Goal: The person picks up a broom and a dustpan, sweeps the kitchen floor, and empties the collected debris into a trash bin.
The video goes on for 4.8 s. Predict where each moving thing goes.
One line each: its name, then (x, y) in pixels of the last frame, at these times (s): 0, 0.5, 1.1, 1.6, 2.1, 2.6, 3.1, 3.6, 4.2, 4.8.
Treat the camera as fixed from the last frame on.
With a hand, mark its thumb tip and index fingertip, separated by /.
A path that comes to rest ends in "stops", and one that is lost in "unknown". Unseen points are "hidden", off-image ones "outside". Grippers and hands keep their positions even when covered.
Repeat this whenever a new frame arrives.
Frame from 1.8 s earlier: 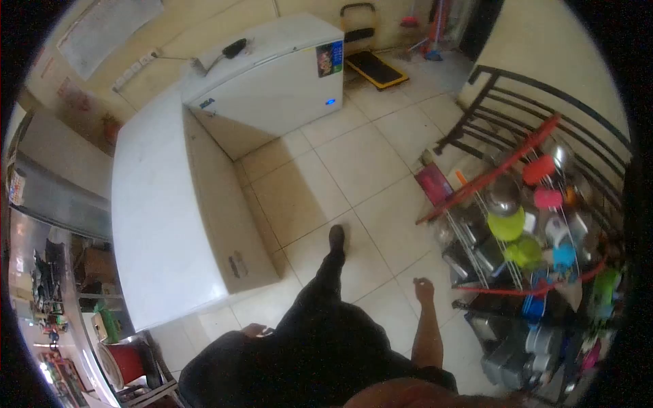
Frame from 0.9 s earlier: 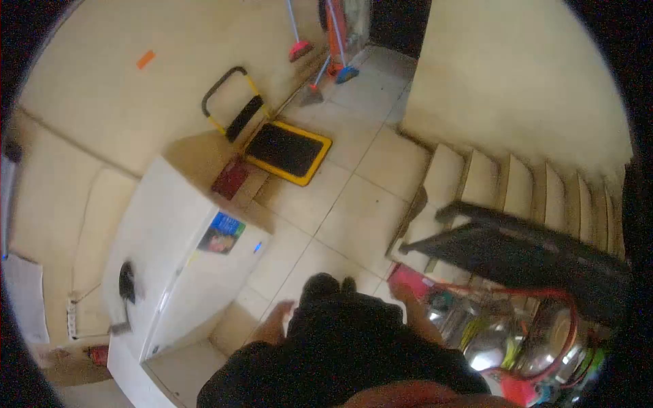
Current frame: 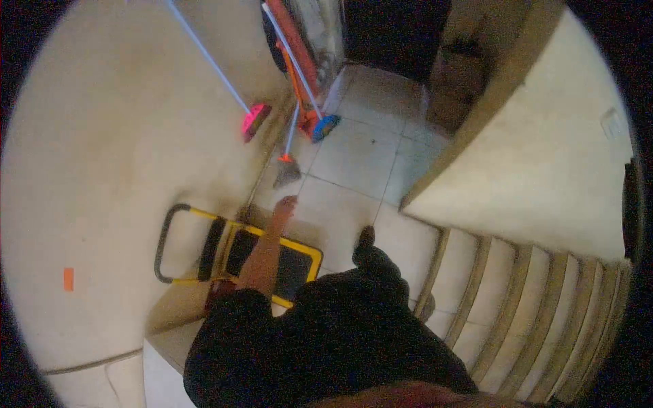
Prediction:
blue broom with long pale-blue handle: (302, 80) (302, 80) (304, 100) (358, 117) (411, 283) (374, 395) outside outside outside outside
orange long-handled dustpan: (309, 118) (309, 118) (309, 118) (373, 101) (412, 361) outside outside outside outside outside
left hand: (296, 209)/(298, 204) (295, 105)/(295, 106) (304, 57)/(308, 51) (381, 91)/(376, 86) (418, 354)/(429, 348) outside outside outside unknown
right hand: (407, 311)/(404, 313) (427, 208)/(426, 208) (391, 177)/(387, 182) (343, 271)/(337, 271) (321, 341)/(319, 338) (323, 399)/(322, 395) outside outside outside outside

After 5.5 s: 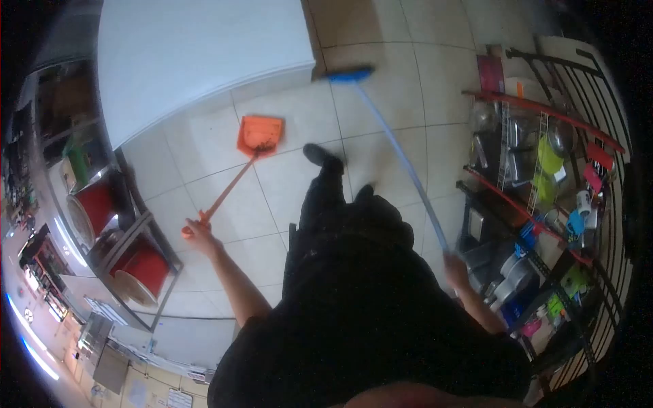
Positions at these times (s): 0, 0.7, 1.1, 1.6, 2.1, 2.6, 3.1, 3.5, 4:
blue broom with long pale-blue handle: (394, 141) (385, 224) (401, 201) outside (427, 152) (417, 7) (424, 54) (454, 123) (474, 9)
orange long-handled dustpan: (258, 142) (304, 199) (316, 206) (279, 140) stops
left hand: (188, 219)/(193, 226) (220, 238)/(227, 239) (234, 247)/(216, 250) (308, 39)/(299, 26) outside outside outside outside (446, 163)/(437, 156)
right hand: (444, 253)/(446, 251) (407, 305)/(409, 298) (413, 294)/(414, 292) (413, 23)/(410, 34) (470, 254)/(470, 260) (439, 77)/(440, 75) (455, 139)/(455, 140) (492, 231)/(492, 234) (483, 49)/(478, 56)

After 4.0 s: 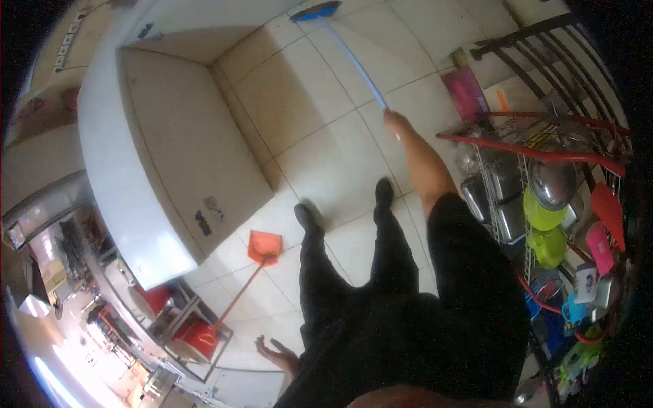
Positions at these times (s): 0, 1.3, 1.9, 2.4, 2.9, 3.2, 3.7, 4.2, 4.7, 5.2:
blue broom with long pale-blue handle: (354, 61) (400, 215) (382, 216) (369, 313) (407, 318) (391, 316) (330, 368) (339, 329) (304, 348) (288, 337)
orange long-handled dustpan: (264, 251) (264, 251) (251, 270) (268, 293) (276, 329) (272, 333) (261, 344) (254, 339) (238, 336) (222, 313)
left hand: (271, 339)/(261, 336) (239, 354)/(247, 347) (200, 335)/(203, 335) (224, 352)/(229, 351) (237, 386)/(242, 380) (234, 389)/(239, 386) (222, 379)/(225, 378) (220, 384)/(221, 380) (201, 366)/(204, 365) (181, 342)/(183, 341)
right hand: (387, 116)/(389, 126) (414, 313)/(417, 305) (386, 298)/(389, 295) (362, 381)/(366, 376) (390, 354)/(393, 350) (369, 354)/(372, 353) (323, 406)/(327, 403) (330, 367)/(333, 363) (311, 394)/(313, 392) (288, 391)/(291, 388)

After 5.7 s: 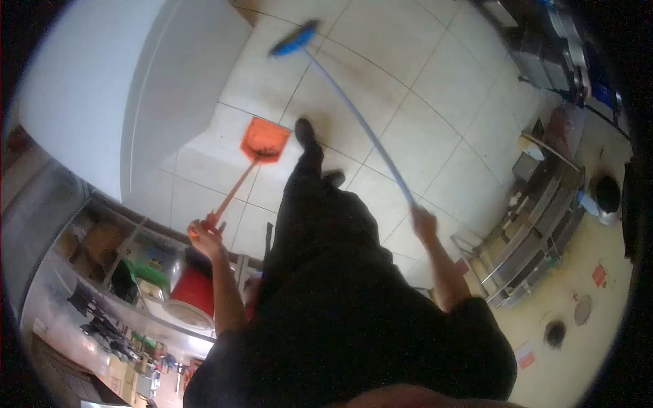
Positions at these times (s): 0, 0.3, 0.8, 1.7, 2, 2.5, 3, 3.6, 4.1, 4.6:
blue broom with long pale-blue handle: (356, 113) (328, 95) (432, 229) (445, 59) (425, 181) (443, 167) (473, 73) (477, 232) (545, 95) (543, 136)
orange long-handled dustpan: (263, 145) (269, 146) (276, 149) (305, 57) (309, 58) (311, 59) (326, 61) (326, 61) hidden hidden
left hand: (194, 221)/(198, 220) (211, 220)/(212, 220) (250, 244)/(248, 243) (273, 52)/(271, 63) (285, 25)/(282, 34) (295, 8)/(277, 19) (360, 2)/outside (519, 174)/(523, 174) (521, 101)/(520, 92) (516, 151)/(515, 140)
right hand: (414, 211)/(413, 206) (361, 179)/(363, 174) (462, 294)/(463, 290) (436, 118)/(434, 125) (444, 271)/(438, 285) (444, 279)/(442, 280) (466, 132)/(463, 130) (473, 312)/(468, 319) (558, 143)/(552, 138) (576, 178)/(567, 172)

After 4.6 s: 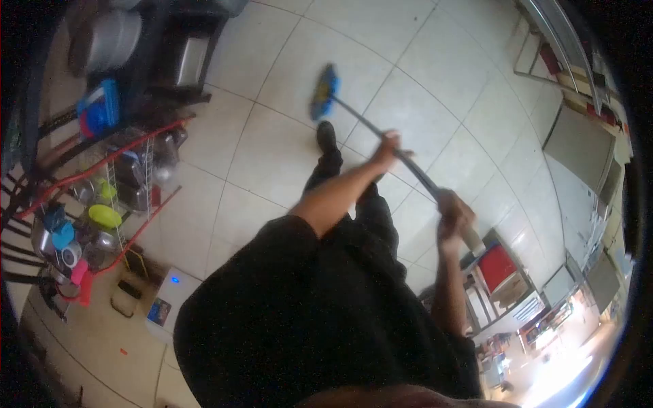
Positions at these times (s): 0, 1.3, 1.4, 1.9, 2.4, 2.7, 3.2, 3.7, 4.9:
blue broom with long pale-blue handle: (382, 136) (531, 149) (545, 140) (401, 1) (528, 18) outside (537, 36) (568, 34) hidden
left hand: (411, 155)/(396, 149) (517, 167)/(507, 157) (536, 167)/(528, 154) (398, 27)/(386, 22) (531, 61)/(518, 51) outside (523, 57)/(517, 52) (568, 59)/(561, 50) (529, 2)/outside
right hand: (459, 205)/(441, 208) (561, 186)/(559, 188) (595, 216)/(587, 206) (476, 36)/(465, 39) unknown

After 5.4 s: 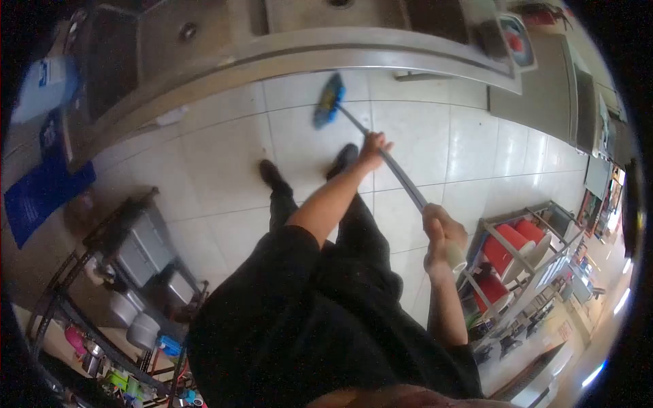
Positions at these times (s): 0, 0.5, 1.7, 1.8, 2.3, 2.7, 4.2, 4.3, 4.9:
blue broom with long pale-blue handle: (377, 146) (438, 155) (240, 229) (229, 237) (340, 279) (334, 280) (329, 308) (346, 317) (349, 336)
left hand: (394, 145)/(382, 146) (440, 169)/(437, 158) (268, 208)/(257, 208) (249, 211)/(238, 213) (376, 241)/(363, 242) (365, 277)/(358, 273) (337, 287)/(331, 285) (357, 296)/(351, 293) (367, 326)/(365, 326)
right hand: (433, 214)/(429, 222) (534, 232)/(521, 224) (312, 268)/(304, 265) (270, 277)/(271, 276) (305, 336)/(314, 341) (420, 359)/(409, 345) (377, 334)/(373, 331) (390, 349)/(385, 344) (406, 371)/(405, 364)

